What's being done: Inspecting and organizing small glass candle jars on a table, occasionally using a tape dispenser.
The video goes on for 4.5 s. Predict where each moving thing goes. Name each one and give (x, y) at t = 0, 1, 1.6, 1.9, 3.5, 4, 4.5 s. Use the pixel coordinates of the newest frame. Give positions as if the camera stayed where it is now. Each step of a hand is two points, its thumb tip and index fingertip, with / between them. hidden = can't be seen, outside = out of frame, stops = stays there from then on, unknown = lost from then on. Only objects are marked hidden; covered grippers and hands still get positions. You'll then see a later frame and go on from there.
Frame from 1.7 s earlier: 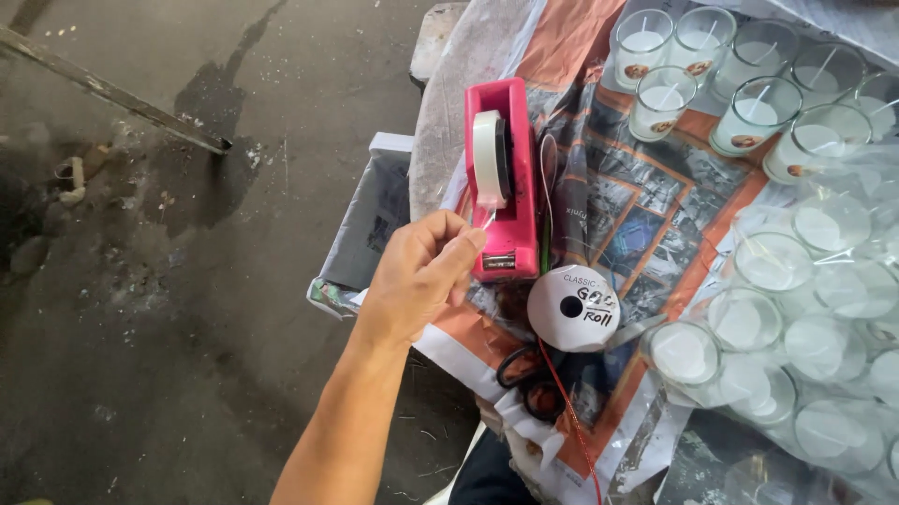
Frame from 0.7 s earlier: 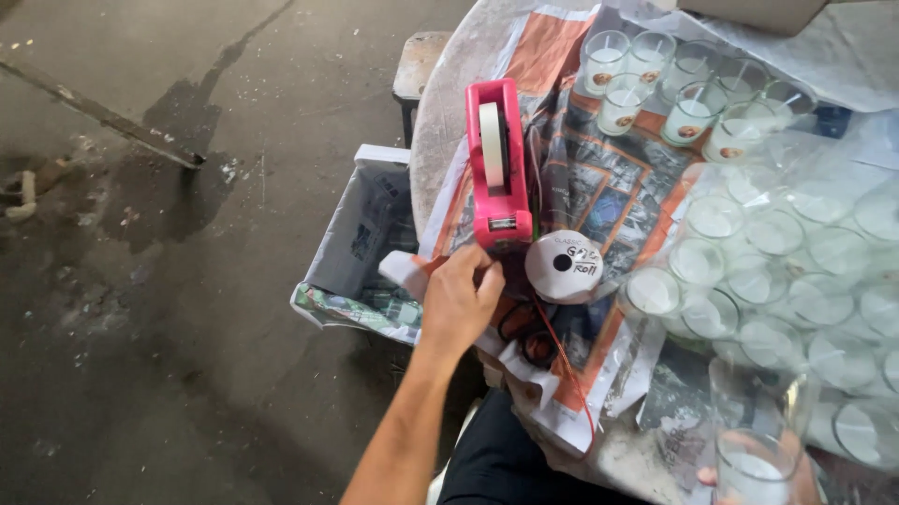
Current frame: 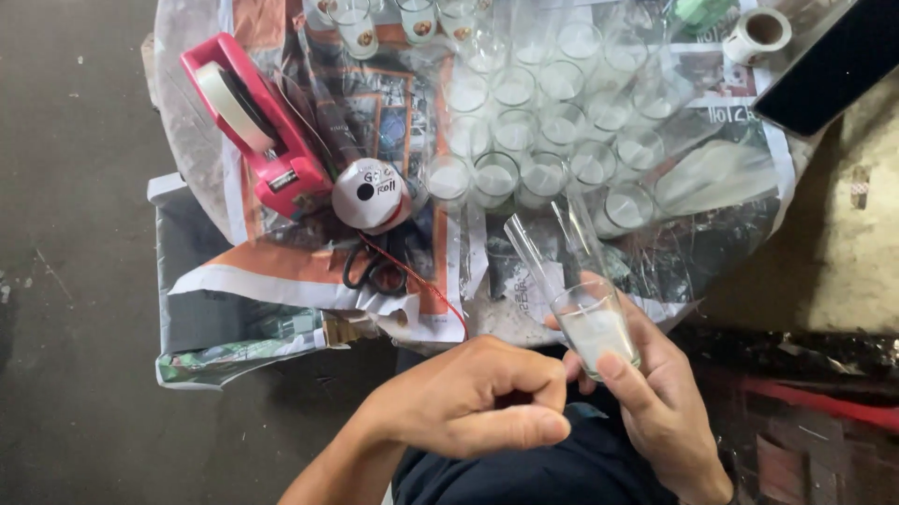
glass candle jar in clear wrap: (597, 331) (598, 346) (605, 335) (601, 339) outside (613, 14) (606, 50)
glass candle jar with portrait sticker: outside outside outside outside outside outside (501, 57)
left hand: (564, 424)/(520, 426) (574, 366)/(516, 373) (573, 362)/(517, 367) (580, 364)/(528, 369) outside (587, 13)/outside outside
right hand: (602, 355)/(590, 281) (585, 376)/(613, 291) (593, 373)/(607, 289) (594, 374)/(583, 301) (596, 319)/(596, 281) (585, 318)/(568, 320) unknown

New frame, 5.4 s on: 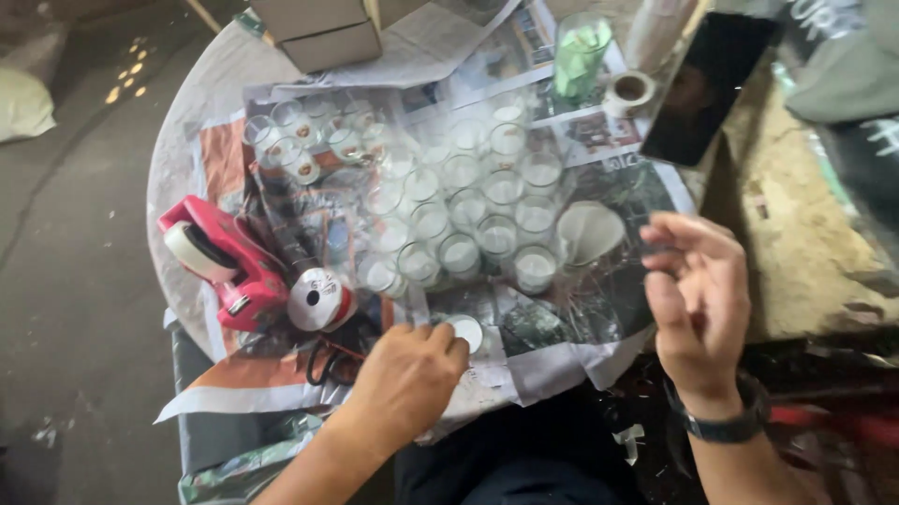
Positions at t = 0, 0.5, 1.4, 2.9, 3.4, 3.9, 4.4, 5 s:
glass candle jar with portrait sticker: (461, 335) (462, 342) (465, 361) (418, 415) (404, 438) (398, 443) (400, 442) (439, 475)
clear plastic sheet: hidden (603, 229) (568, 210) (404, 437) (392, 440) (381, 449) (386, 446) (434, 465)
left hand: (457, 359)/(453, 358) (599, 245)/(578, 228) (522, 181)/(519, 193) (421, 340)/(415, 337) (410, 354)/(402, 353) (394, 361)/(386, 360) (396, 361)/(389, 362) (185, 323)/(200, 320)
right hand: (656, 274)/(670, 228) (591, 251)/(605, 198) (595, 238)/(590, 222) (481, 433)/(463, 359) (479, 469)/(466, 382) (475, 464)/(463, 386) (479, 458)/(463, 389) (503, 467)/(486, 398)

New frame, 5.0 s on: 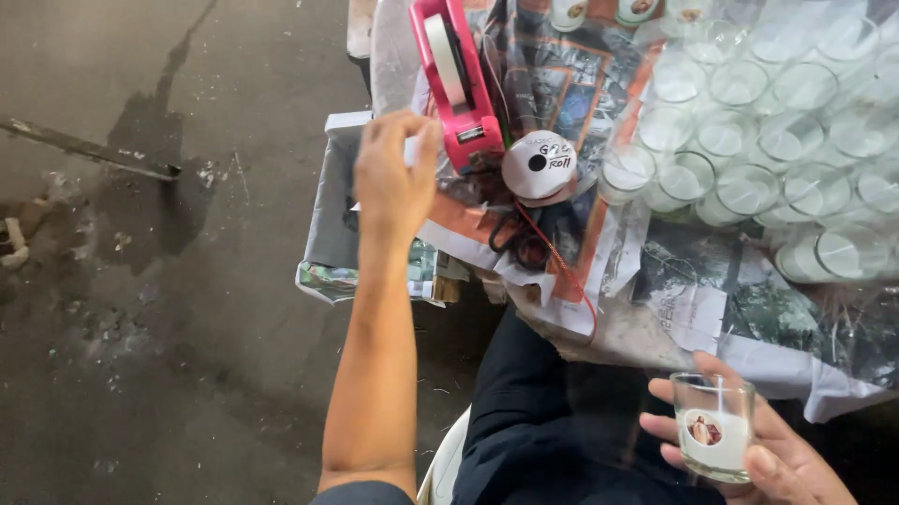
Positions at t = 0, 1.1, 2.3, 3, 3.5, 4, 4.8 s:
glass candle jar with portrait sticker: (714, 426) (771, 412) (827, 451) outside outside (812, 398) (830, 395)
clear plastic sheet: (618, 393) (673, 382) hidden (726, 406) (743, 476) (774, 331) (894, 371)
left hand: (433, 124)/(432, 129) (480, 193)/(478, 198) (745, 443)/(747, 424) (677, 408)/(669, 278) (663, 400)/(650, 401) (653, 269)/(639, 274) (744, 314)/(721, 303)
right hand: (750, 451)/(700, 361) (758, 444)/(698, 354) (739, 465)/(683, 357) outside/(763, 368) outside/(819, 377) (897, 442)/(787, 358) (889, 443)/(780, 362)

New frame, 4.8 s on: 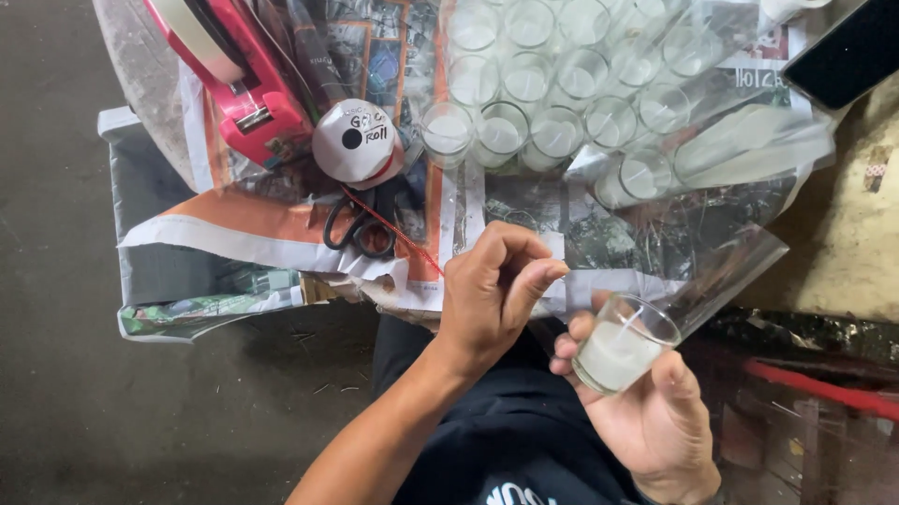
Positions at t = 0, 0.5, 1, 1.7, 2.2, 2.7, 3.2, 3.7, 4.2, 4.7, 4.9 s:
glass candle jar with portrait sticker: (622, 345) (587, 336) (586, 333) (597, 319) (589, 319) (634, 309) (629, 310) (594, 296) (607, 305) (618, 313) (624, 314)
clear plastic sheet: (674, 288) (634, 266) (609, 262) (593, 258) (576, 249) (636, 231) (635, 227) (570, 231) (588, 231) (599, 238) (588, 236)
left hand: (558, 265)/(540, 257) (570, 271)/(551, 270) (581, 287)/(570, 284) (576, 330)/(551, 334) (574, 330)/(546, 335) (201, 118)/(196, 133) (232, 122)/(244, 142) (270, 192)/(277, 207) (594, 330)/(552, 330) (599, 341)/(542, 326) (619, 358)/(546, 325)
right hand: (680, 357)/(596, 300) (648, 330)/(584, 296) (582, 350)/(566, 294) (618, 330)/(588, 272) (599, 349)/(582, 271) (632, 336)/(629, 264) (628, 335)/(620, 268) (607, 322)/(567, 270) (596, 330)/(601, 263) (615, 356)/(612, 276) (635, 358)/(606, 267)

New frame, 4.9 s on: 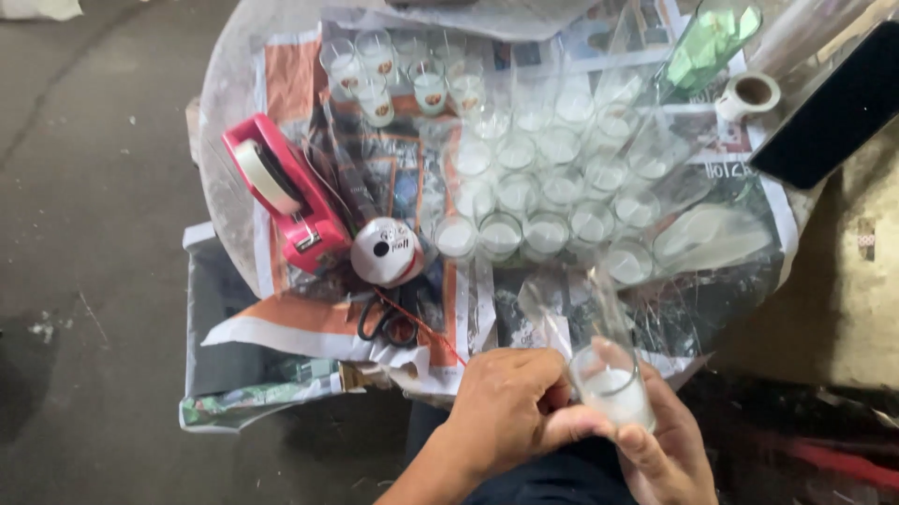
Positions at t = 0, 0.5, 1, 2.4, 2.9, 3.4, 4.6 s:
glass candle jar with portrait sticker: (612, 390) (639, 371) (596, 9) (593, 88) stops
glass candle jar with orange sticker: (468, 91) (468, 91) hidden (550, 272) (532, 362) stops
clear plastic sheet: (583, 320) (599, 362) outside (635, 39) hidden hidden hidden
clear plastic sheet: hidden hidden hidden hidden hidden (749, 242) (659, 304)
left hand: (611, 431)/(550, 402) (660, 391)/(673, 305) (602, 34)/outside (530, 277)/(513, 273) (687, 297)/(675, 290) (711, 233)/(712, 219) (597, 214)/(590, 234)
right hand: (631, 431)/(606, 347) (693, 384)/(619, 334) (606, 344)/(587, 313) (608, 366)/(591, 346) (763, 288)/(809, 224) (730, 242)/(744, 205) (716, 378)/(716, 330)

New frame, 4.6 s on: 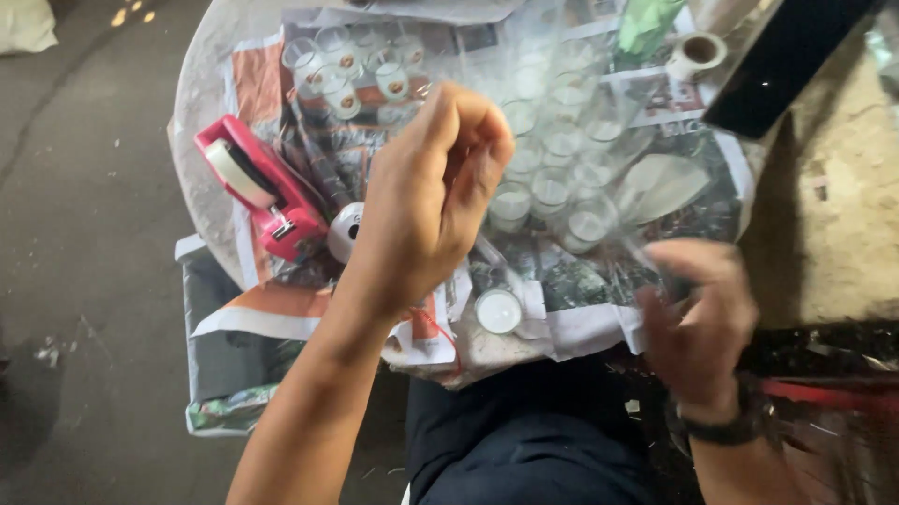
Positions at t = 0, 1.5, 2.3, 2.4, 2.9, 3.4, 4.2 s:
glass candle jar with orange sticker: (499, 310) (527, 380) (517, 379) (517, 383) (518, 391) (536, 401) (525, 394)
clear plastic sheet: (562, 210) (441, 384) (425, 395) (426, 396) (445, 386) (472, 408) (464, 387)
left hand: (498, 134)/(499, 157) (454, 291)/(449, 291) (449, 299)/(445, 298) (446, 300)/(442, 295) (447, 290)/(434, 290) (236, 238)/(240, 246) (279, 261)/(281, 267)
right hand: (651, 295)/(654, 255) (532, 403)/(512, 332) (522, 406)/(508, 332) (524, 407)/(507, 334) (524, 416)/(511, 341) (549, 432)/(523, 352) (537, 424)/(510, 346)

